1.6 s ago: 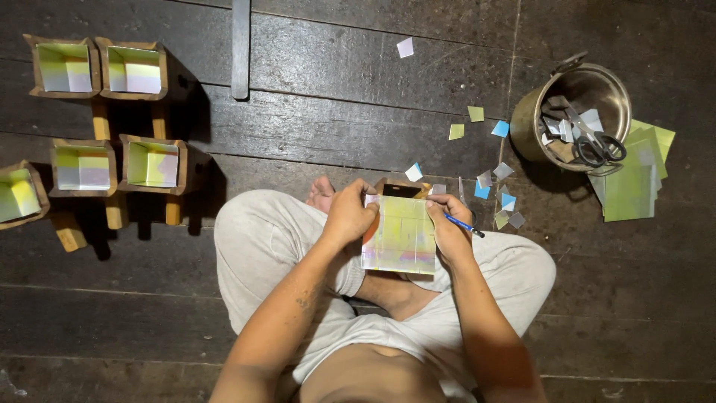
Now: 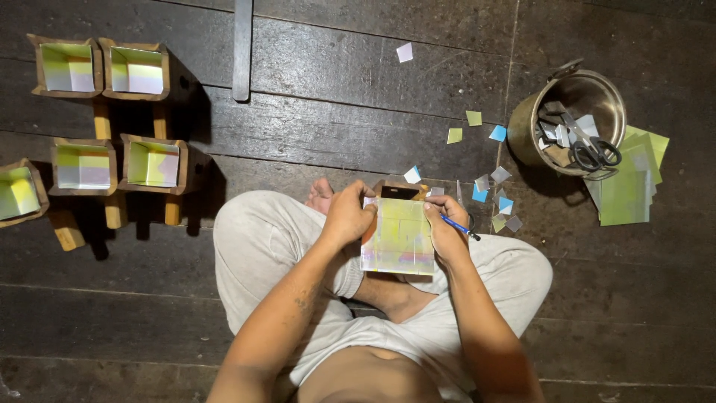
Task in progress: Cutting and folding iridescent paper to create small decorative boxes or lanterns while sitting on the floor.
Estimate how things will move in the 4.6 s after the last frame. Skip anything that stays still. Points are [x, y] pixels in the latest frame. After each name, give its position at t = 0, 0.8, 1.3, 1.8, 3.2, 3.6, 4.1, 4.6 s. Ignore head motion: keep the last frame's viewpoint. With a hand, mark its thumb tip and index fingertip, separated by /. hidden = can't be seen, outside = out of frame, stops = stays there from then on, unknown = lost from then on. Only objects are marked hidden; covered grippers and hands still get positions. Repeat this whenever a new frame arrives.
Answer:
blue pencil: [459, 226] [422, 219] [420, 209] [419, 210] [465, 218] stops
wooden box with handle: [401, 193] [388, 187] [384, 189] [385, 189] [400, 191] stops
right hand: [427, 204]/[426, 196] [390, 206]/[395, 203] [386, 203]/[390, 201] [384, 204]/[390, 202] [425, 207]/[431, 207] stops

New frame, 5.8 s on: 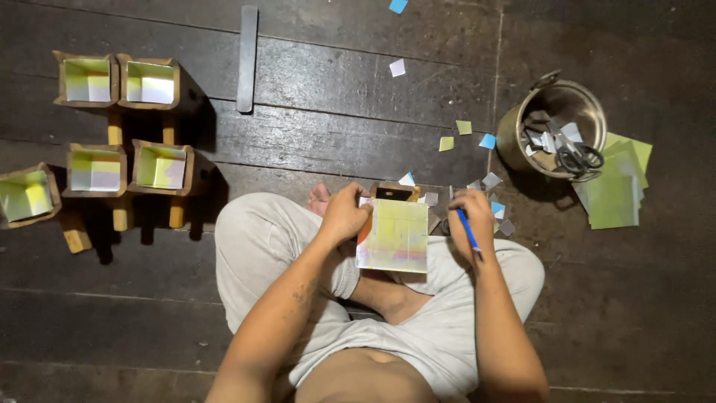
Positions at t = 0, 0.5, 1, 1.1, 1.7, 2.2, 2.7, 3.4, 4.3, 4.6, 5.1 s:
iridescent green square sheet: [394, 235] [407, 223] [411, 190] [409, 186] [416, 183] [404, 178] [417, 186] [417, 189] [420, 185] stops
black-handled scissors: [450, 213] [458, 208] [460, 213] [465, 213] [426, 266] [404, 270] [405, 259] stops
wooden box with handle: [395, 193] [372, 200] [346, 208] stops
left hand: [368, 206]/[368, 197] [369, 203]/[366, 191] [373, 207]/[359, 182] [371, 212]/[359, 175] [374, 206]/[377, 185] [379, 227]/[383, 189] [387, 232]/[378, 179] [390, 234]/[380, 179] [391, 234]/[381, 178] [389, 233]/[381, 178] [389, 228]/[380, 173]
right hand: [452, 208]/[451, 208] [451, 228]/[458, 210] [463, 233]/[466, 213] [461, 233]/[470, 209] [421, 268]/[434, 248] [392, 291]/[397, 255] [390, 274]/[398, 246] [390, 274]/[394, 252] [392, 276]/[400, 250] [389, 268]/[398, 247] [388, 265]/[400, 250]

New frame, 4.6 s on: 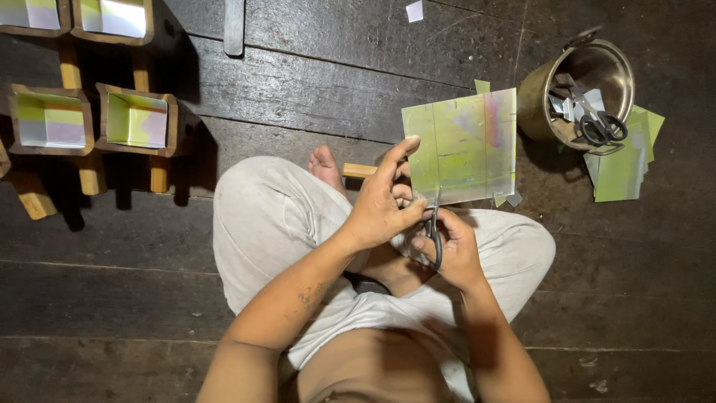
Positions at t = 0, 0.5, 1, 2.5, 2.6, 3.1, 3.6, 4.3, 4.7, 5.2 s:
iridescent green square sheet: [461, 148] [459, 146] [454, 150] [426, 137] stops
left hand: [420, 205]/[414, 139] [422, 200]/[414, 134] [420, 204]/[413, 141] [424, 189]/[422, 165] [426, 192]/[425, 169] [428, 194]/[427, 174] [427, 199]/[427, 176] [428, 193]/[430, 169] [427, 190]/[427, 166] [424, 189]/[422, 165]

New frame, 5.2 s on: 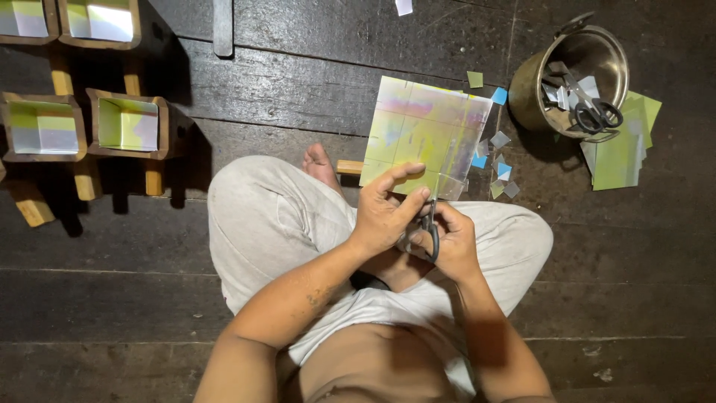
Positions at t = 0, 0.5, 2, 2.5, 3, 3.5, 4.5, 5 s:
iridescent green square sheet: [425, 138] [424, 138] [424, 135] [451, 149] [465, 157] [454, 142] [461, 149] [462, 148]
black-handled scissors: [430, 226] [430, 226] [436, 222] [495, 198] [517, 203] [515, 213] [437, 229] [441, 233]
left hand: [422, 190]/[419, 166] [423, 191]/[419, 166] [430, 188]/[420, 165] [423, 196]/[409, 154] [438, 206]/[399, 133] [413, 193]/[415, 149] [425, 201]/[424, 152] [426, 202]/[426, 150]
right hand: [406, 238]/[419, 219] [405, 238]/[418, 220] [407, 228]/[424, 213] [459, 187]/[490, 183] [485, 191]/[512, 187] [507, 215]/[504, 197] [416, 246]/[421, 221] [419, 245]/[425, 219]

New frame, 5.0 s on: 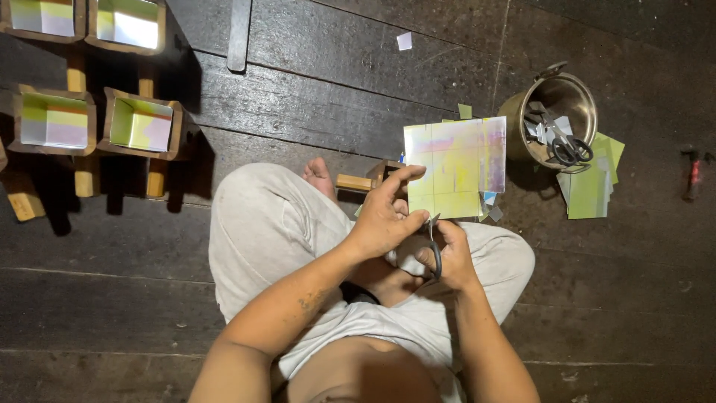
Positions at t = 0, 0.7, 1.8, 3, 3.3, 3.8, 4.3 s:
iridescent green square sheet: [453, 166] [458, 165] [437, 163] [413, 147] [421, 149] stops
black-handled scissors: [432, 245] [432, 240] [428, 247] [427, 231] stops
left hand: [421, 213]/[422, 167] [423, 215]/[425, 170] [415, 197]/[422, 172] [416, 192]/[410, 172] [421, 195]/[415, 174] stops
right hand: [413, 256]/[416, 233] [413, 251]/[419, 234] [406, 256]/[415, 236] [405, 243]/[411, 225] stops

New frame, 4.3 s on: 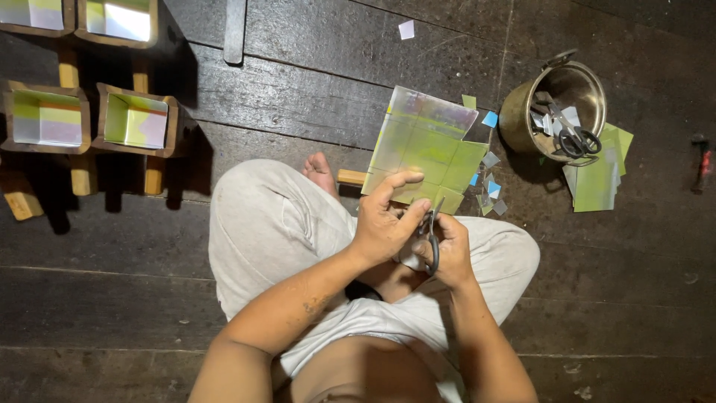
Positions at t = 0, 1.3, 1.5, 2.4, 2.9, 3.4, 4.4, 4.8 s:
iridescent green square sheet: [425, 150] [444, 162] [453, 167] [441, 152] [442, 157] [445, 157] [444, 155] [437, 158]
black-handled scissors: [431, 236] [503, 210] [515, 208] [424, 231] [426, 231] [429, 232] [429, 233] [428, 240]
left hand: [425, 199]/[420, 172] [433, 211]/[411, 165] [416, 199]/[413, 171] [414, 200]/[413, 166] [417, 205]/[417, 171] [421, 206]/[422, 172] [420, 206]/[423, 171] [417, 196]/[425, 174]
right hand: [408, 248]/[416, 227] [461, 203]/[493, 199] [473, 197]/[506, 195] [404, 245]/[407, 221] [407, 244]/[410, 224] [405, 246]/[412, 225] [401, 246]/[414, 231] [406, 252]/[415, 229]

